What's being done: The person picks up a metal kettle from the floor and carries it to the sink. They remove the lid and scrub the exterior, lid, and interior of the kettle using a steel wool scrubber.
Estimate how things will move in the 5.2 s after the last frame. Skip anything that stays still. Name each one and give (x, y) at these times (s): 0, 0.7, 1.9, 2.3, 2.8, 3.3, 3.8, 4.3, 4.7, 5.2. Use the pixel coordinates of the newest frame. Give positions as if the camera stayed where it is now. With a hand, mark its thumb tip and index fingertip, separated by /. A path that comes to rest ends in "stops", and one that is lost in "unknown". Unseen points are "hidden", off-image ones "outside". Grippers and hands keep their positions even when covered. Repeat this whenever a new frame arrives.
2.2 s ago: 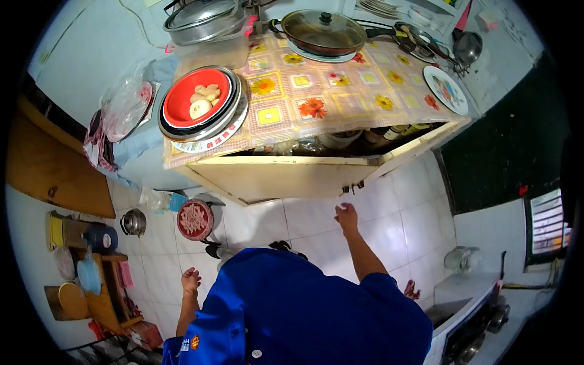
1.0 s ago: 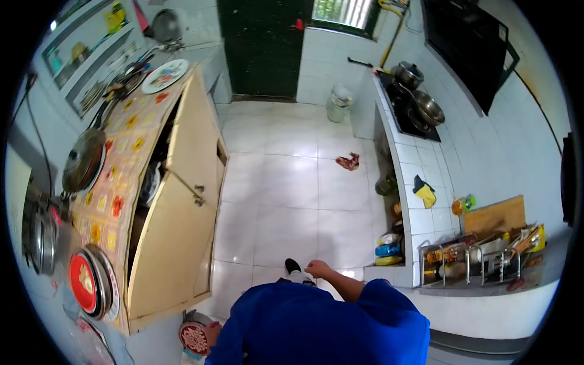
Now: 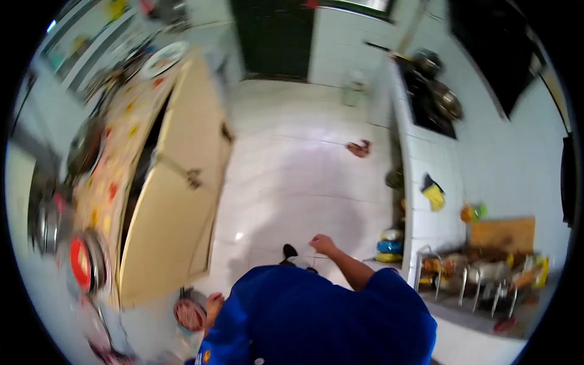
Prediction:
metal kettle with black handle: outside outside outside outside outside outside (203, 357) (250, 255) (284, 169) (279, 83)
left hand: (222, 296)/(220, 292) (239, 362)/(238, 360) outside outside outside outside outside (241, 268)/(242, 264) (277, 159)/(279, 150) (270, 67)/(274, 72)
right hand: (309, 243)/(312, 243) (238, 291)/(239, 288) (125, 351)/(117, 348) (118, 342)/(115, 339) (124, 356)/(120, 355) outside (260, 355)/(259, 346) (266, 273)/(265, 251) (282, 164)/(295, 160) (271, 71)/(280, 75)

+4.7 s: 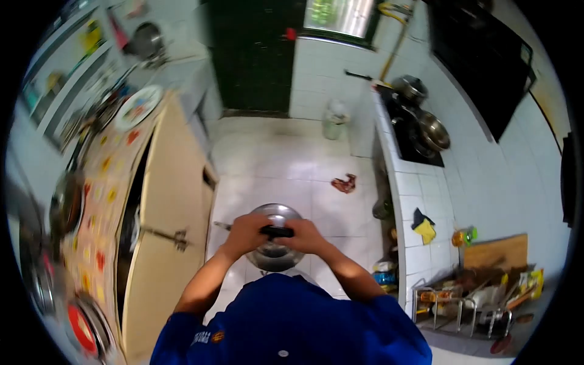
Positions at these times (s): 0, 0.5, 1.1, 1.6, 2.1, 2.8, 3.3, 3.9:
metal kettle with black handle: (275, 238) (260, 126) (213, 58) (187, 43) (168, 53) (169, 71) (169, 73) (171, 77)
left hand: (268, 236)/(270, 226) (251, 122)/(255, 126) (217, 51)/(221, 53) (185, 38)/(187, 39) (167, 50)/(168, 50) (168, 70)/(172, 73) (172, 74)/(174, 76) (180, 80)/(181, 83)
right hand: (275, 242)/(287, 234) (252, 127)/(262, 130) (219, 55)/(220, 57) (187, 39)/(191, 43) (170, 53)/(174, 53) (173, 73)/(175, 73) (175, 72)/(174, 70) (152, 82)/(148, 83)

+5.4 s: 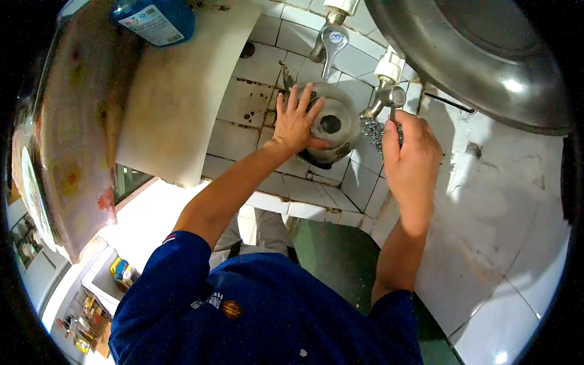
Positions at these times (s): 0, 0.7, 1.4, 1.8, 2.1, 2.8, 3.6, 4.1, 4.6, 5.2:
steel wool scrubber: (376, 134) (379, 151) (350, 110) (337, 97) (345, 89) (330, 79) (340, 83) (363, 93) (358, 107) (354, 139)
left hand: (323, 144)/(322, 99) (329, 135)/(336, 111) (330, 135)/(324, 91) (331, 135)/(318, 83) stops
right hand: (386, 124)/(395, 118) (381, 144)/(389, 142) (349, 114)/(353, 109) (332, 101)/(338, 91) (333, 86)/(335, 77) (327, 82)/(330, 73) (330, 84)/(332, 77) (350, 88)/(349, 85) (352, 108)/(359, 102) (348, 131)/(351, 124)

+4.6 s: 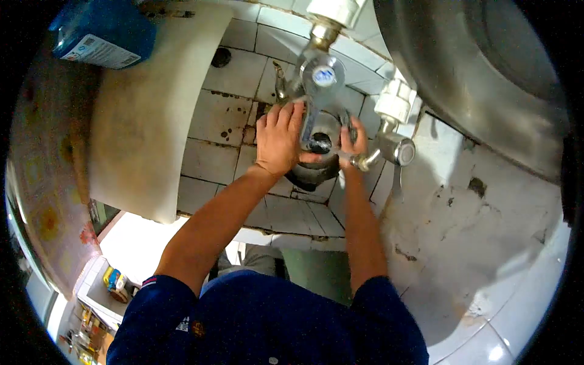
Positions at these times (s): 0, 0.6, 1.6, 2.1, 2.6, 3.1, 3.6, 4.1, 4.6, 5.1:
steel wool scrubber: (348, 126) (343, 164) (334, 119) (337, 134) (376, 196) (330, 149) (333, 146) (336, 158) (354, 200) (342, 155)
left hand: (315, 160)/(299, 100) (314, 159)/(298, 101) (309, 161)/(300, 101) (310, 159)/(300, 101) (315, 163)/(290, 104) (300, 162)/(311, 112) (300, 159)/(305, 113) (268, 151)/(296, 122) (313, 124)/(303, 92) (293, 135)/(287, 94)
right hand: (341, 127)/(349, 119) (336, 156)/(340, 147) (335, 126)/(336, 113) (340, 139)/(342, 128) (369, 202)/(394, 176) (329, 153)/(340, 137) (331, 144)/(334, 128) (338, 167)/(348, 151) (353, 200)/(366, 191) (339, 149)/(352, 137)

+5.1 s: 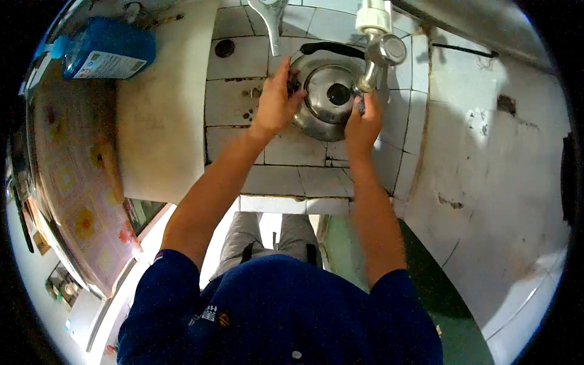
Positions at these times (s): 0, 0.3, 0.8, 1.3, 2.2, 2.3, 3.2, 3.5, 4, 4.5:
metal kettle with black handle: (330, 93) (336, 95) (335, 95) (332, 91) (332, 84) (331, 85) (328, 82) (326, 82) (325, 83) (320, 82)
steel wool scrubber: (360, 106) (338, 119) (334, 117) (342, 114) (333, 117) (357, 103) (336, 114) (331, 103) (342, 99) (351, 87)
left hand: (306, 96)/(289, 59) (314, 123)/(313, 76) (315, 119)/(311, 77) (315, 124)/(302, 84) (320, 117)/(332, 64) (320, 115)/(331, 64) (320, 113)/(323, 63) (317, 111)/(318, 64) (320, 111)/(320, 60) (317, 114)/(314, 64)
right hand: (355, 100)/(366, 86) (331, 133)/(343, 113) (333, 124)/(348, 108) (335, 118)/(348, 105) (331, 120)/(348, 102) (334, 112)/(353, 96) (333, 114)/(344, 100) (323, 115)/(337, 95) (338, 100)/(349, 82) (343, 84)/(351, 63)

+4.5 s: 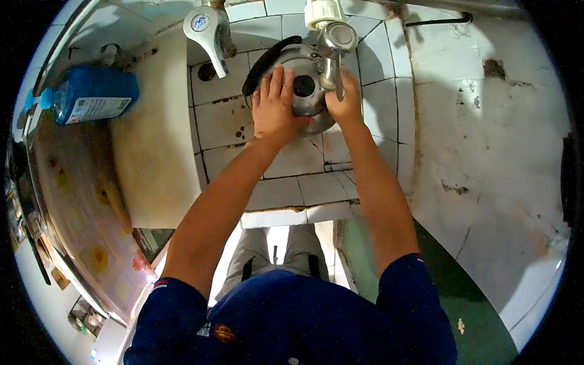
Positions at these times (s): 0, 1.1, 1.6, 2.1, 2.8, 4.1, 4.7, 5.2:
metal kettle with black handle: (299, 89) (286, 88) (289, 87) (289, 86) (277, 75) (286, 101) (277, 102) (275, 101)
steel wool scrubber: (332, 87) (327, 112) (327, 110) (327, 108) (309, 112) (337, 116) (267, 63) hidden
left hand: (303, 121)/(289, 72) (286, 117)/(275, 70) (288, 116)/(277, 67) (293, 116)/(272, 70) (273, 103)/(267, 54) (294, 128)/(280, 79) (293, 128)/(268, 77) (294, 127)/(271, 79)
right hand: (323, 85)/(327, 63) (322, 107)/(327, 91) (313, 77)/(315, 64) (313, 114)/(319, 95) (303, 118)/(311, 97) (332, 110)/(338, 102) (260, 65)/(259, 60) (257, 62)/(265, 57)

